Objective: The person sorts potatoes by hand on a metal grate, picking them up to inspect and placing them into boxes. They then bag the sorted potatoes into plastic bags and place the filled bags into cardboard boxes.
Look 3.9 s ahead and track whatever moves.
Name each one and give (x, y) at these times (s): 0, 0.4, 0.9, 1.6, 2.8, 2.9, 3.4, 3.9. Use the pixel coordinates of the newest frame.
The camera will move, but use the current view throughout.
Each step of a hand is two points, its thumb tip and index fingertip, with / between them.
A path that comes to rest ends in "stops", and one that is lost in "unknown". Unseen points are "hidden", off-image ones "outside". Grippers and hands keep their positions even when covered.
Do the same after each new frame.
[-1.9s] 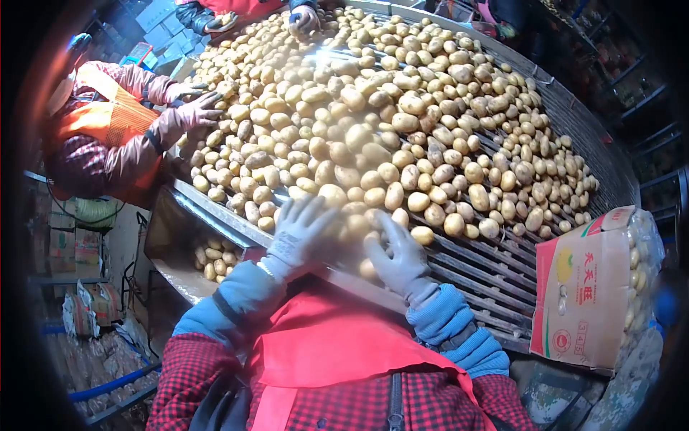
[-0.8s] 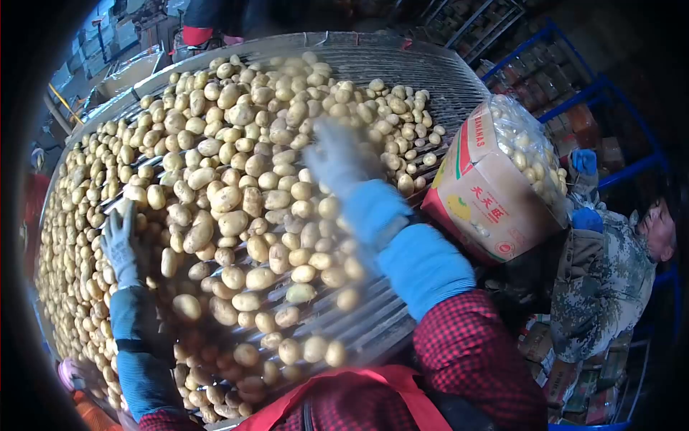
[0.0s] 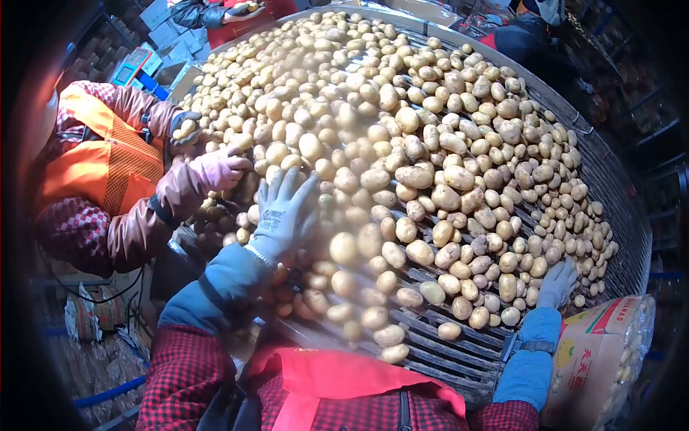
left hand: (312, 210)/(314, 173) (329, 150)/(325, 118) (344, 112)/(350, 86) (267, 275)/(262, 252) (310, 182)/(316, 172) (311, 181)/(315, 174) (309, 197)/(310, 185) (304, 215)/(298, 195)
right hand: (560, 263)/(569, 257) (560, 264)/(569, 258) (560, 264)/(570, 257) (538, 267)/(548, 256) (388, 312)/(383, 295) (391, 308)/(386, 292) (397, 306)/(389, 289) (406, 306)/(395, 288)

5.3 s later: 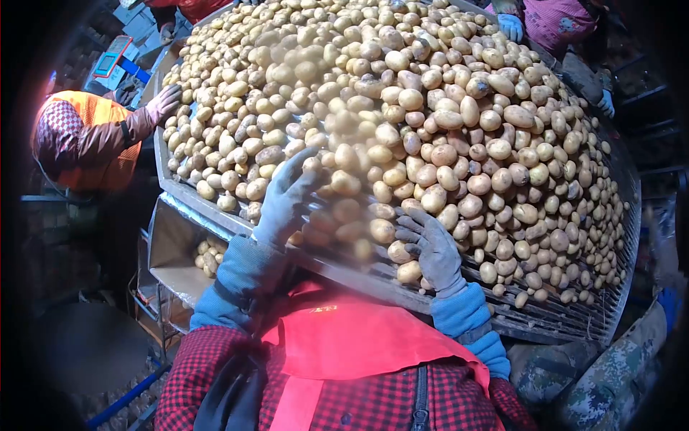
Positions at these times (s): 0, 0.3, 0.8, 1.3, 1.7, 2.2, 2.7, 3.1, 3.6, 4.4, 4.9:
round pinkish potato: hidden hidden hidden hidden (517, 170) (508, 251) (573, 214) (549, 234) (505, 265) (481, 265) (482, 269)
oval yellow potato: hidden hidden hidden hidden hidden hidden hidden hidden (514, 236) (490, 239) (493, 242)
left hand: (312, 171)/(314, 154) (295, 175)/(304, 162) (422, 185)/(439, 158) (461, 214)/(486, 191) (441, 199)/(461, 181) (466, 171)/(475, 166) (467, 173)/(474, 165) (415, 158)/(423, 144) (460, 217)/(482, 203) (453, 202)/(470, 180) (462, 158)/(477, 142)
right hand: (428, 221)/(410, 211) (422, 221)/(403, 212) (465, 247)/(446, 231) (521, 197)/(529, 170) (514, 182)/(518, 159) (533, 252)/(516, 232) (572, 212)/(581, 202) (567, 193)/(577, 179) (535, 243)/(514, 219) (513, 238)/(481, 216) (510, 236)/(481, 218)

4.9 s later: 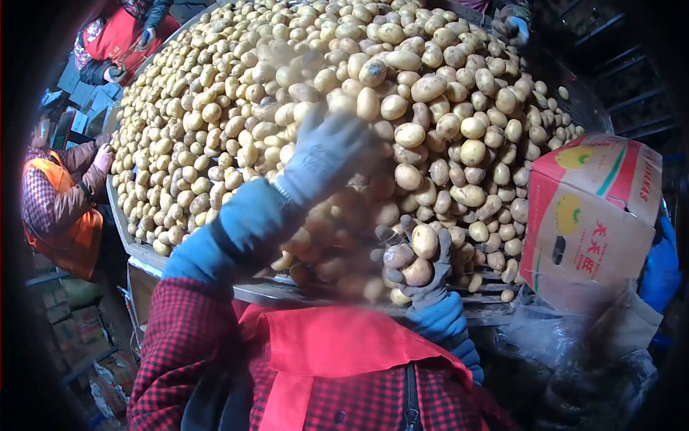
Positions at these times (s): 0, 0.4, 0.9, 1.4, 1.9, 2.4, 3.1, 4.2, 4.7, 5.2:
round pinkish potato: (418, 273) (418, 272) (415, 275) (430, 275) (425, 279) (426, 280) (425, 278) hidden (437, 271) (438, 270)
oval yellow potato: (425, 240) (426, 240) (422, 243) (441, 244) (436, 246) (436, 248) (438, 247) hidden (455, 242) (454, 241)
small purplish potato: (398, 256) (400, 252) (406, 256) (413, 260) (406, 264) (407, 265) (406, 261) hidden (422, 251) (422, 250)
long curved potato: hidden (360, 110) (386, 168) (412, 234) (406, 237) (405, 238) (408, 234) hidden (426, 223) (427, 224)
round blemished potato: hidden hidden hidden hidden hidden hidden (378, 135) hidden (440, 238) (437, 236)
potato with a grey mouldy patch: (372, 72) (372, 72) (372, 72) (372, 72) (372, 72) (372, 72) (372, 72) (372, 72) (383, 62) (426, 91)
left hand: (362, 161)/(374, 138) (354, 156)/(361, 150) (398, 249)/(415, 210) (413, 196)/(426, 173) (396, 185)/(419, 158) (350, 189)/(355, 175) (362, 183)/(369, 173) (435, 274)/(464, 236) (391, 87)/(391, 57) (424, 123)/(431, 109)
right hand: (446, 228)/(405, 218) (449, 229)/(409, 217) (424, 243)/(409, 217) (439, 246)/(418, 228) (443, 244)/(418, 222) (457, 250)/(429, 224) (465, 237)/(432, 216) (444, 245)/(427, 222) (437, 257)/(424, 233) (434, 248)/(424, 230)

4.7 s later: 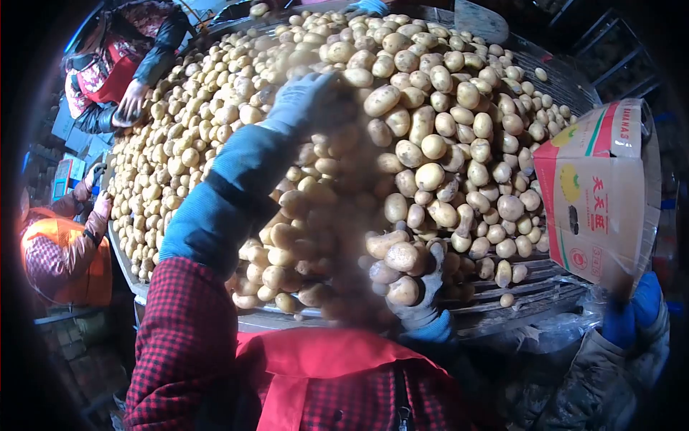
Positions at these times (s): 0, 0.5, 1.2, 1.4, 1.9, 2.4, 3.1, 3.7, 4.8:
round pinkish potato: (404, 291) (403, 289) (396, 299) (404, 288) (399, 300) (357, 329) (246, 396) hidden hidden
oval yellow potato: (420, 259) (418, 258) (410, 265) (420, 256) (411, 267) (354, 296) (224, 386) hidden hidden
small purplish potato: (384, 272) (384, 271) (376, 276) (387, 267) (379, 281) (330, 317) (244, 398) hidden hidden
long curved potato: (385, 242) (387, 244) (379, 251) (390, 241) (380, 253) (315, 295) hidden hidden hidden
round blemished potato: (403, 256) (399, 255) (393, 262) (405, 252) (396, 262) (334, 296) (229, 391) hidden hidden
potato with a grey mouldy patch: (331, 84) (377, 104) (355, 139) (347, 151) (327, 187) (259, 265) (215, 412) hidden hidden
left hand: (341, 108)/(337, 77) (379, 138)/(385, 122) (376, 137)/(372, 132) (378, 149)/(371, 139) (318, 199)/(344, 199) (252, 284)/(279, 262) (224, 427)/(215, 403) outside (232, 322)/(200, 304)
right hand: (400, 276)/(386, 253) (396, 268)/(385, 250) (408, 259)/(377, 246) (432, 246)/(395, 231) (402, 270)/(377, 249) (375, 272)/(315, 281) (209, 380)/(224, 388) outside/(263, 428) (314, 303)/(301, 280)

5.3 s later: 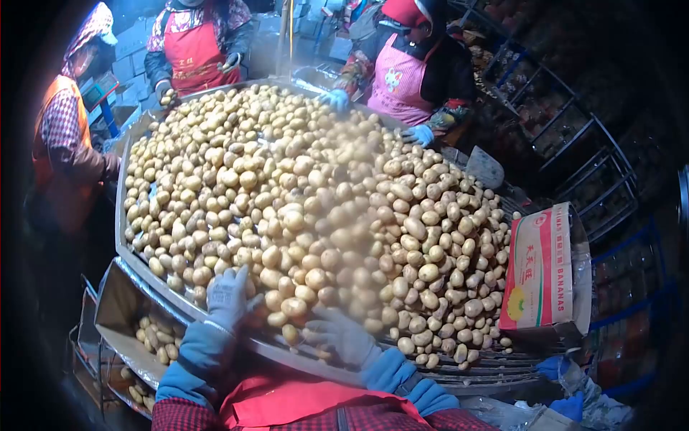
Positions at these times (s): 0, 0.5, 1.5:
left hand: (258, 298)/(245, 266) (241, 280)/(232, 254) (288, 322)/(270, 280)
right hand: (330, 319)/(314, 312) (332, 314)/(315, 310) (318, 313)/(293, 317)

